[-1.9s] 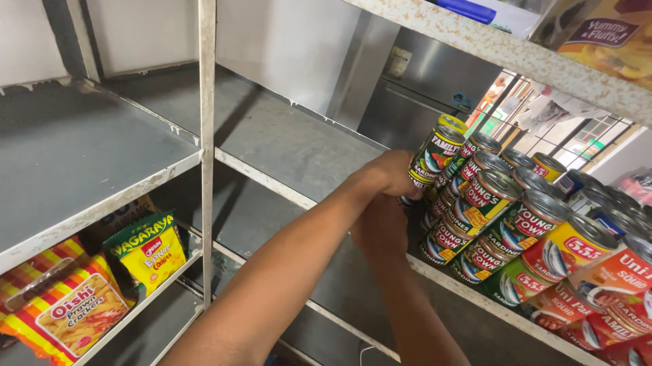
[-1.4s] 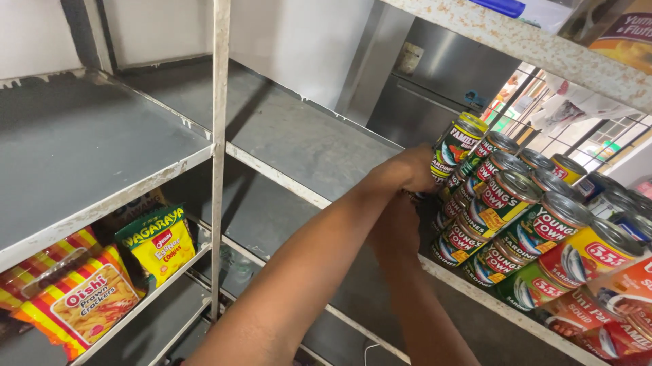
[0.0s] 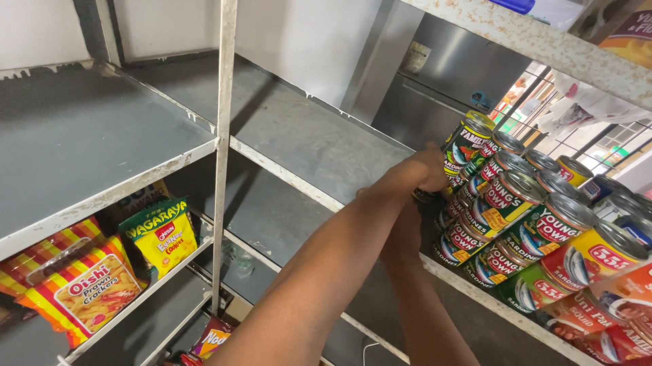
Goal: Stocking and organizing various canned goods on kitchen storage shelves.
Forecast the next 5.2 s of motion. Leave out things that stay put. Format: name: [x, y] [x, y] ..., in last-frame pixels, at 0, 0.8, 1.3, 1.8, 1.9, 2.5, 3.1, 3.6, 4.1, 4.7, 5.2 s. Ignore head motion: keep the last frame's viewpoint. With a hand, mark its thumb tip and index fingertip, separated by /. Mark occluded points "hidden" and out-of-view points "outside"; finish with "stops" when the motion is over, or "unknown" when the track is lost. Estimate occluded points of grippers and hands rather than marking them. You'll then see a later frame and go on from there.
stack of two black Family's sardine cans: [458, 156] [463, 175] stops
left hand: [445, 179]/[435, 162] [228, 185]/[198, 109] unknown
right hand: [365, 195]/[376, 197] [366, 199]/[377, 200] [262, 196]/[269, 190] unknown

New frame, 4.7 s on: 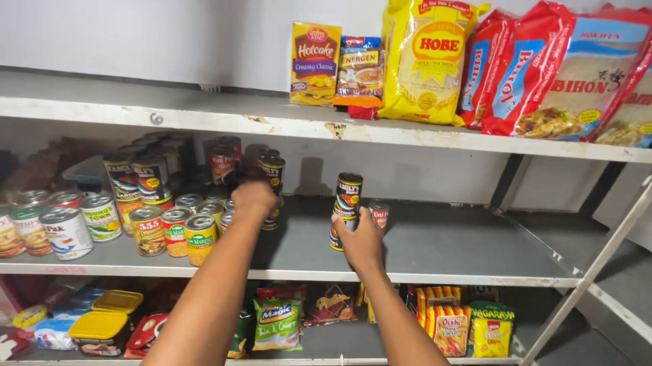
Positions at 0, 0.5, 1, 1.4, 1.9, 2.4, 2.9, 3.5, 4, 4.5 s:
stack of two black Family's sardine cans: [345, 211] [345, 211] [349, 215] [443, 230] outside outside outside outside outside outside
stack of two black Family's sardine cans: [269, 192] [271, 192] [316, 193] [379, 212] [634, 282] outside outside outside outside outside
left hand: [281, 203]/[256, 176] [283, 204]/[267, 189] [325, 203]/[304, 195] [389, 224]/[369, 201] [641, 303]/[606, 262] outside outside outside outside outside
right hand: [335, 216]/[351, 211] [334, 216]/[350, 213] [339, 217]/[353, 217] [431, 236]/[445, 238] outside outside outside outside outside outside

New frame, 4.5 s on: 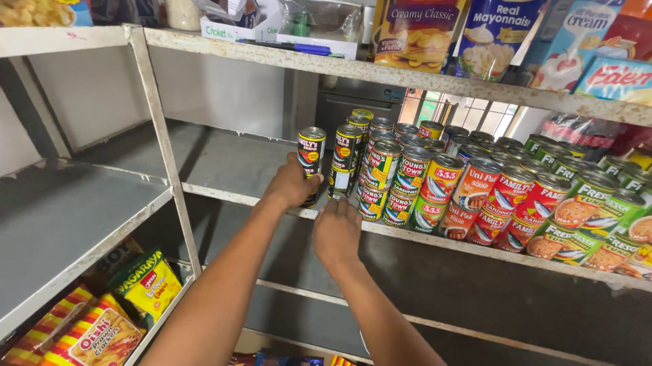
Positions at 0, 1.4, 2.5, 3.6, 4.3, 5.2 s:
stack of two black Family's sardine cans: [310, 166] [346, 169] [352, 172] [354, 173] [366, 178] [356, 211]
left hand: [321, 179]/[298, 162] [351, 186]/[331, 167] [353, 210]/[341, 173] [353, 215]/[341, 186] [356, 222]/[325, 178] outside
right hand: [322, 213]/[335, 199] [319, 246]/[311, 227] [293, 227]/[295, 204] [315, 207]/[302, 205] [316, 210]/[303, 205] [233, 242]/[239, 217]

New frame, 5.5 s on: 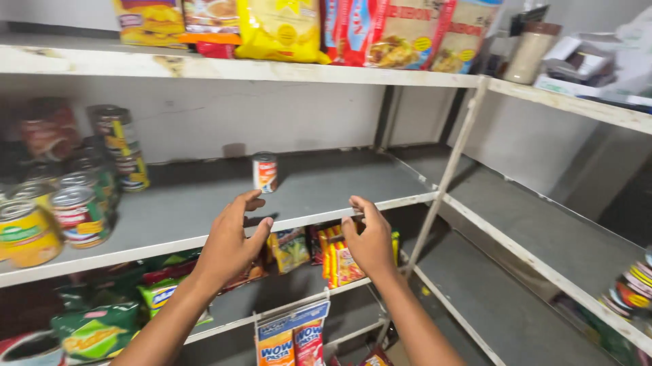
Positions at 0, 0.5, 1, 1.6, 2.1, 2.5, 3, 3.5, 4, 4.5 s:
stack of two green and yellow Young's Town cans: [122, 148] [122, 148] [125, 145] [119, 147] [119, 145] [126, 146] [172, 162] [274, 163] [441, 198] [575, 206]
left hand: [270, 222]/[257, 191] [150, 197]/[143, 184] [144, 195]/[138, 185] [146, 197]/[137, 188] [147, 198]/[142, 193] [142, 198]/[140, 195] [156, 197]/[140, 189] [276, 206]/[259, 176] [436, 236]/[426, 202] [393, 194]/[378, 180]
right hand: [348, 218]/[356, 198] [164, 193]/[170, 172] [127, 152]/[156, 131] [106, 149]/[135, 149] [113, 156]/[137, 149] [117, 156]/[145, 157] [168, 170]/[184, 167] [273, 175]/[281, 168] [430, 213]/[438, 205] [551, 207]/[569, 212]

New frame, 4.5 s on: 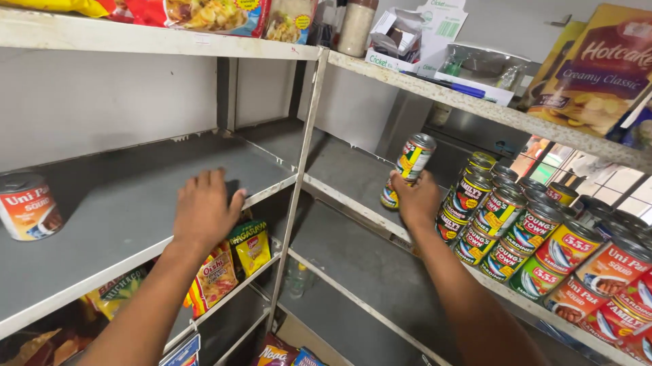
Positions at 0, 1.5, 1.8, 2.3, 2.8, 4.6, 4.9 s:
stack of two green and yellow Young's Town cans: [405, 172] [432, 167] [436, 165] [437, 167] [436, 169] hidden hidden
left hand: [244, 195]/[222, 181] [238, 189]/[220, 197] [238, 188]/[219, 197] [242, 187]/[222, 195] [243, 193]/[223, 198] outside outside
right hand: [389, 176]/[401, 176] [420, 166]/[439, 176] [423, 168]/[442, 177] [422, 170]/[441, 178] [403, 185]/[409, 180] [260, 195]/[260, 183] outside

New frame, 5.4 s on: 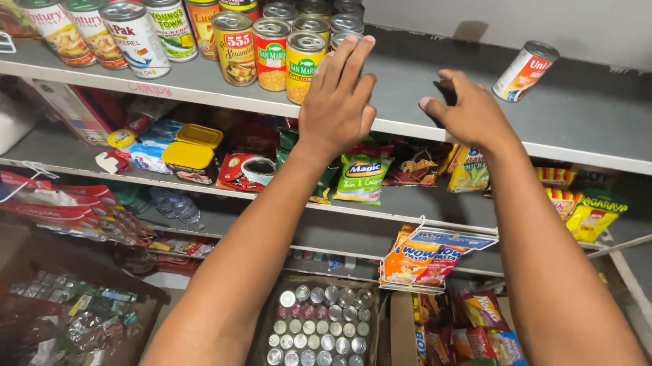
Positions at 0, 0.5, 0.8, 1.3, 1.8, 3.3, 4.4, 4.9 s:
red Young's Town sardine can: [344, 44] [344, 44] [344, 44] [344, 44] [344, 44] [340, 55] [398, 68] [421, 63]
green sardine can with silver lid: [347, 22] [347, 22] [347, 22] [347, 22] [347, 22] [347, 22] [359, 48] [390, 62]
left hand: [367, 104]/[368, 82] [365, 105]/[360, 89] [366, 107]/[361, 93] [366, 109]/[363, 95] [369, 107]/[368, 97] [354, 123]/[352, 112] [351, 59]/[347, 20] [391, 76]/[399, 21]
right hand: [424, 103]/[444, 74] [421, 105]/[438, 79] [421, 108]/[436, 82] [423, 109]/[437, 88] [426, 108]/[439, 84] [326, 67]/[340, 26] [384, 83]/[419, 43] [403, 79]/[444, 38]

